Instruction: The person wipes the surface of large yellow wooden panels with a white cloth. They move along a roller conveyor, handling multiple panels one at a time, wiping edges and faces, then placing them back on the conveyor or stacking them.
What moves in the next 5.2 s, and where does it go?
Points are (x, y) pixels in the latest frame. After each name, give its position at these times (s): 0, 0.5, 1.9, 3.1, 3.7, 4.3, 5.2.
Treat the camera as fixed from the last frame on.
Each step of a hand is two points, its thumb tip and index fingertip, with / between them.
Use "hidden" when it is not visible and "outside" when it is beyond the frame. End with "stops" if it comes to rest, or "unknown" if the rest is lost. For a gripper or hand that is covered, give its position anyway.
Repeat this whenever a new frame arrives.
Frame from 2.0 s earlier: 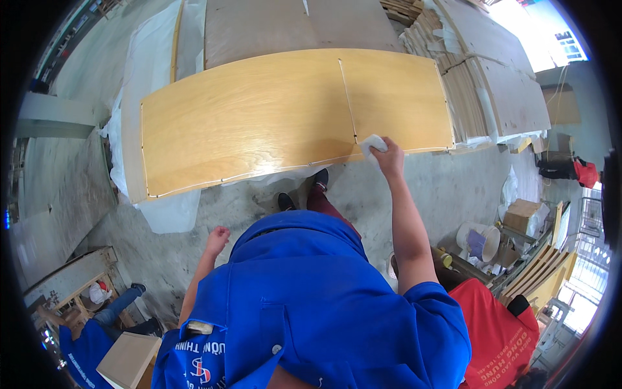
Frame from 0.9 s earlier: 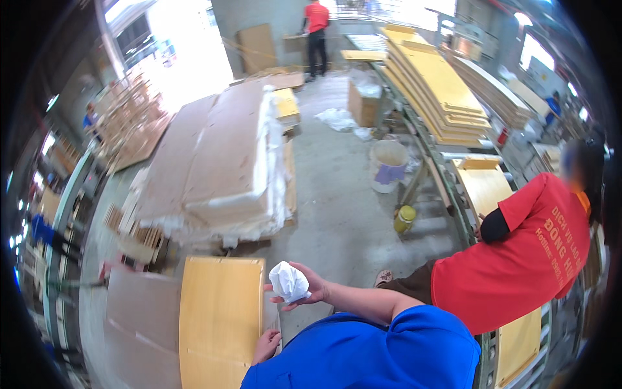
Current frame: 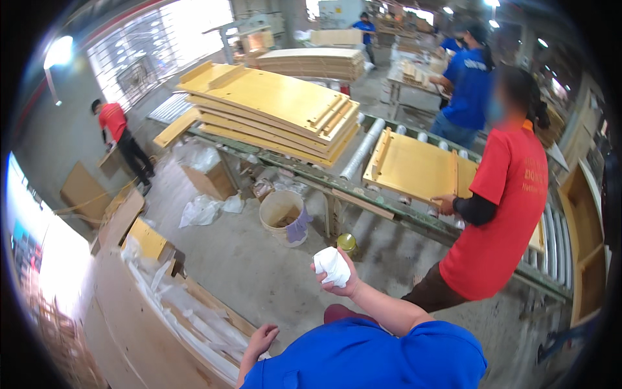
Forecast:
white plastic glue piping bag: (331, 266) (320, 187) (357, 125) (336, 111) (320, 130) (343, 122) (353, 101)
left hand: (277, 331)/(276, 329) (264, 253)/(264, 253) (274, 108)/(275, 103) stops
right hand: (339, 248)/(318, 255) (328, 177)/(310, 172) (359, 122)/(362, 124) (333, 111)/(340, 110) (318, 130)/(326, 129) (345, 117)/(351, 119) (351, 96)/(360, 96)

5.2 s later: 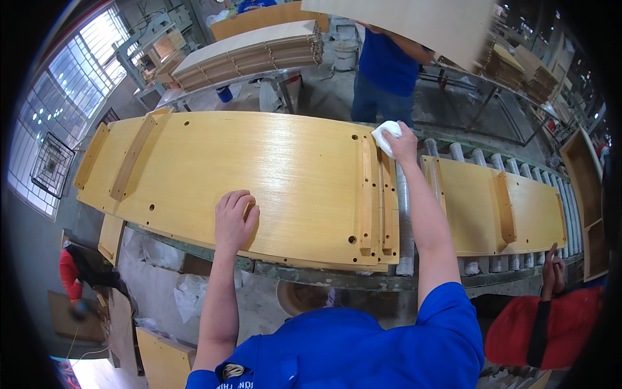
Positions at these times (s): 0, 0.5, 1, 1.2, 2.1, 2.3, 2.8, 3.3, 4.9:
white plastic glue piping bag: (387, 136) (390, 152) (394, 188) (395, 188) (398, 259) (395, 260) (292, 274) (155, 165) (125, 199)
left hand: (256, 208)/(252, 201) (256, 208)/(253, 202) (255, 208)/(252, 203) (256, 207)/(253, 201) (256, 205)/(253, 199) (251, 212)/(249, 206) (215, 326)/(215, 323) (184, 335)/(184, 334) (156, 282)/(157, 282)
right hand: (384, 130)/(395, 123) (385, 149)/(396, 139) (389, 186)/(400, 172) (391, 187)/(403, 172) (394, 259)/(404, 245) (393, 261)/(402, 246) (306, 266)/(283, 242) (147, 160)/(155, 151) (121, 198)/(128, 191)

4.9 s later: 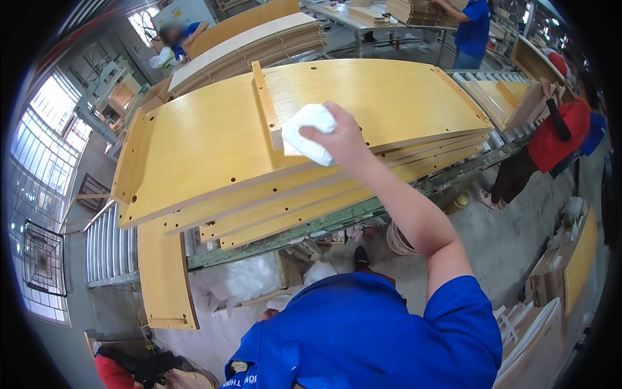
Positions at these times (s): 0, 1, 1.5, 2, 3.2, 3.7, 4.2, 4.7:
white plastic glue piping bag: (309, 132) (274, 66) (284, 77) (306, 113) (307, 52) (111, 142) (103, 191) (102, 178)
left hand: (279, 307)/(278, 308) (289, 302)/(289, 306) (290, 307)/(289, 310) (287, 310)/(286, 311) (292, 288)/(292, 289) (254, 308)/(255, 310) (249, 307)/(251, 308) (243, 303)/(245, 304)
right hand: (304, 130)/(311, 120) (268, 64)/(276, 57) (276, 75)/(284, 67) (299, 115)/(302, 104) (308, 27)/(282, 33) (102, 143)/(104, 129) (103, 198)/(101, 187) (99, 185)/(103, 173)

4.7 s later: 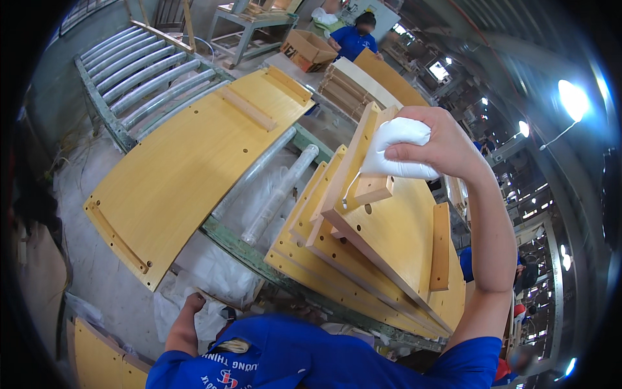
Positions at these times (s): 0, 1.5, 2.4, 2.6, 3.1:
white plastic glue piping bag: (398, 151) (390, 95) (421, 130) (411, 142) (407, 107)
right hand: (394, 154)/(392, 138) (385, 95)/(390, 86) (417, 123)/(415, 114) (405, 138)/(401, 127) (398, 104)/(401, 98)

